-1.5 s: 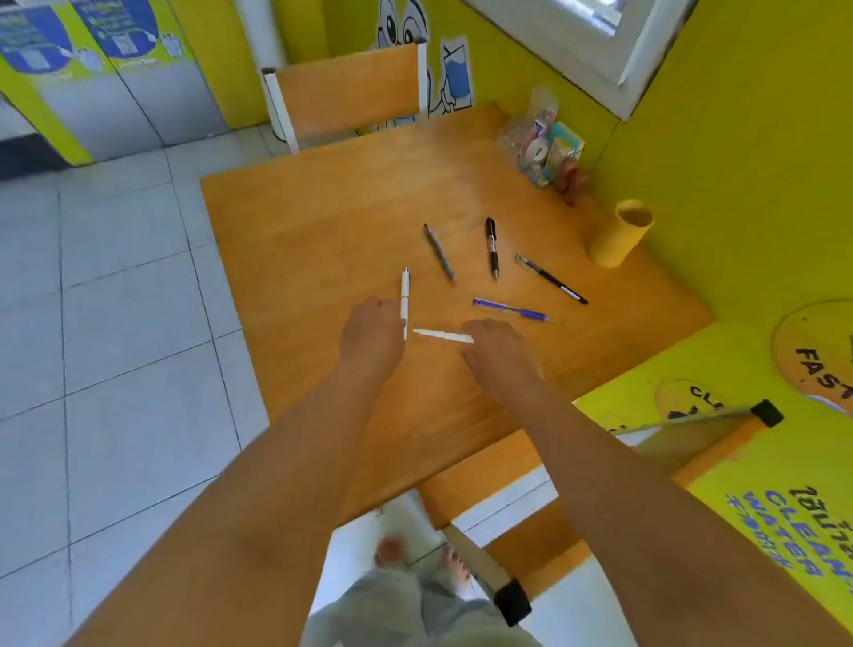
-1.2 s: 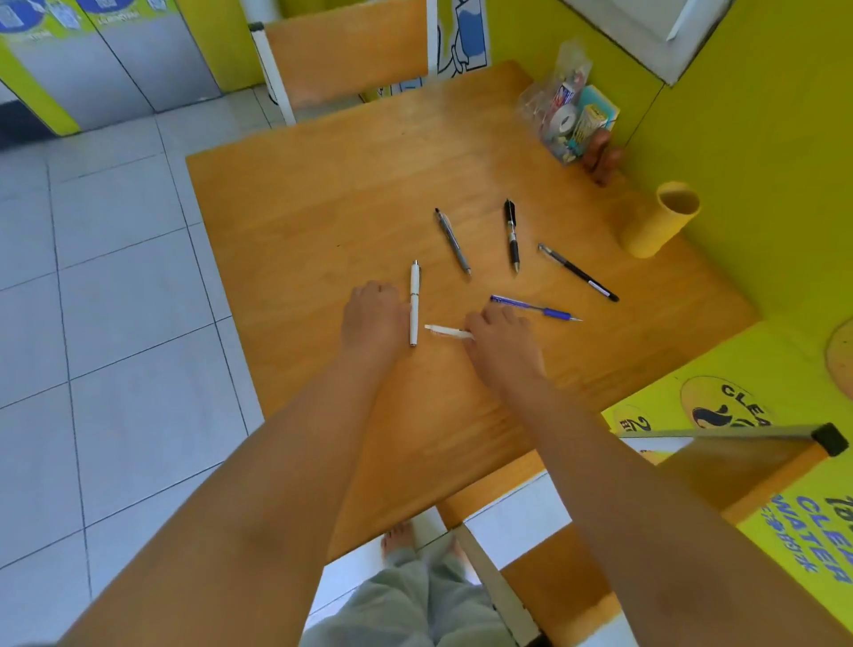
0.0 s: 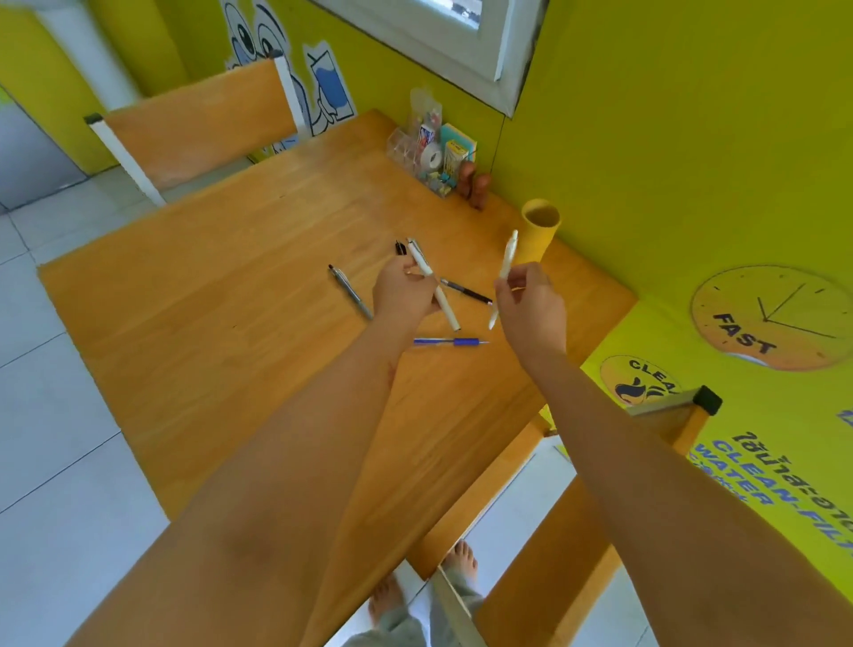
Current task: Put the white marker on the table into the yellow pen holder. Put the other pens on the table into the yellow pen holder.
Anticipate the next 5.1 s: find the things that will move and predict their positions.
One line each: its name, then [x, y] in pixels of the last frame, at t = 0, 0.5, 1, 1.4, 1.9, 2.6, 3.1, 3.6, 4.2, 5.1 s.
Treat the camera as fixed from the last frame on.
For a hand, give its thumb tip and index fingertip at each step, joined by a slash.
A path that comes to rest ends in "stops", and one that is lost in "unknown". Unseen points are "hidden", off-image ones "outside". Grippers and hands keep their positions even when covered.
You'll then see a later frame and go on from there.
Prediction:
thick white marker: [433, 284] [534, 165] [539, 193] stops
slim white pen: [504, 277] [601, 165] [546, 191] stops
gray pen: [350, 292] [350, 292] [350, 292] [350, 292] [350, 292] [341, 275] [402, 268] [497, 220] [530, 181] hidden
blue pen: [450, 341] [450, 341] [450, 341] [450, 341] [426, 341] [456, 282] [485, 264] [577, 200] [566, 189] [561, 191]
thin black pen: [467, 291] [467, 291] [467, 291] [467, 291] [467, 291] [452, 285] [480, 263] [576, 190] [559, 187] [541, 190]
left hand: [434, 280]/[426, 266] [542, 157]/[518, 163] [522, 199]/[510, 188] [448, 280]/[439, 278] [364, 310]/[347, 307] [349, 283]/[328, 285] [395, 256]/[398, 261] [499, 216]/[494, 212] [531, 186]/[523, 191] [542, 235]/[519, 208]
right hand: [500, 278]/[510, 279] [595, 171]/[600, 175] [553, 210]/[556, 201] [515, 267]/[515, 253] [442, 339]/[440, 332] [477, 287]/[476, 282] [480, 260]/[482, 261] [567, 199]/[571, 204] [553, 204]/[564, 202] [531, 186]/[554, 176]

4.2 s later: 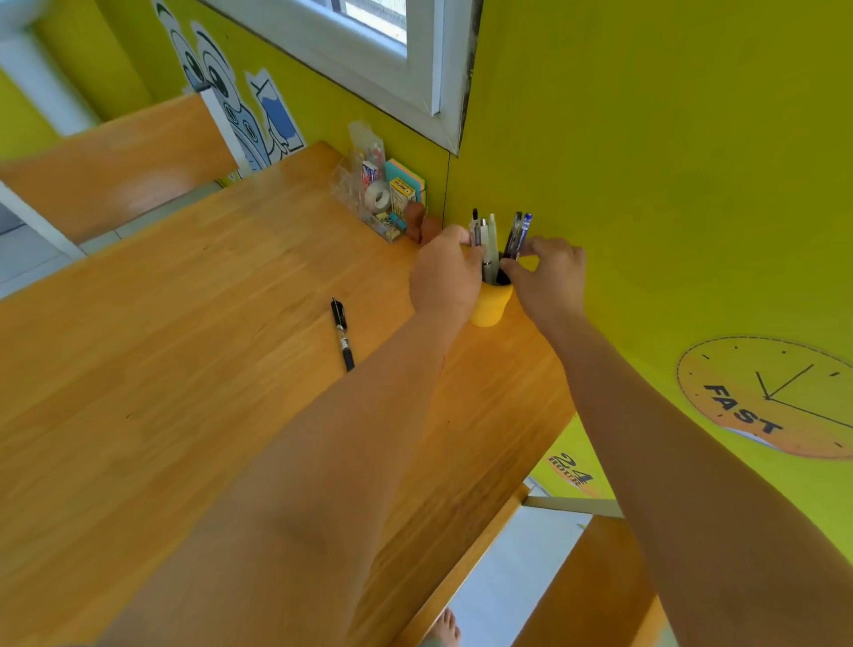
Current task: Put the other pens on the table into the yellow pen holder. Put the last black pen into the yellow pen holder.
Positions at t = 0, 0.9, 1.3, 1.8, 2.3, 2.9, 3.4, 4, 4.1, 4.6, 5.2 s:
thin black pen: [512, 237] [491, 242] [483, 243] [483, 243] [483, 243] [483, 243] [483, 243] [483, 243] [483, 243] hidden hidden
black click pen: [343, 336] [343, 336] [343, 336] [343, 336] [337, 336] [369, 343] [543, 248] [527, 247] [520, 243] [516, 232] [510, 241]
left hand: [475, 241]/[467, 245] [494, 294]/[469, 260] [473, 307]/[438, 264] [316, 401]/[289, 364] [292, 420]/[265, 385] [298, 425]/[279, 391] [440, 363]/[408, 322] [507, 298]/[476, 254] [503, 295]/[479, 258] stops
right hand: [506, 259]/[520, 254] [478, 237]/[507, 224] [490, 253]/[532, 230] [379, 356]/[409, 317] [335, 354]/[353, 333] [369, 343]/[382, 344] [529, 257]/[547, 255] [493, 260]/[529, 244] [474, 252]/[524, 225] [488, 236]/[519, 220] [472, 234]/[499, 227]

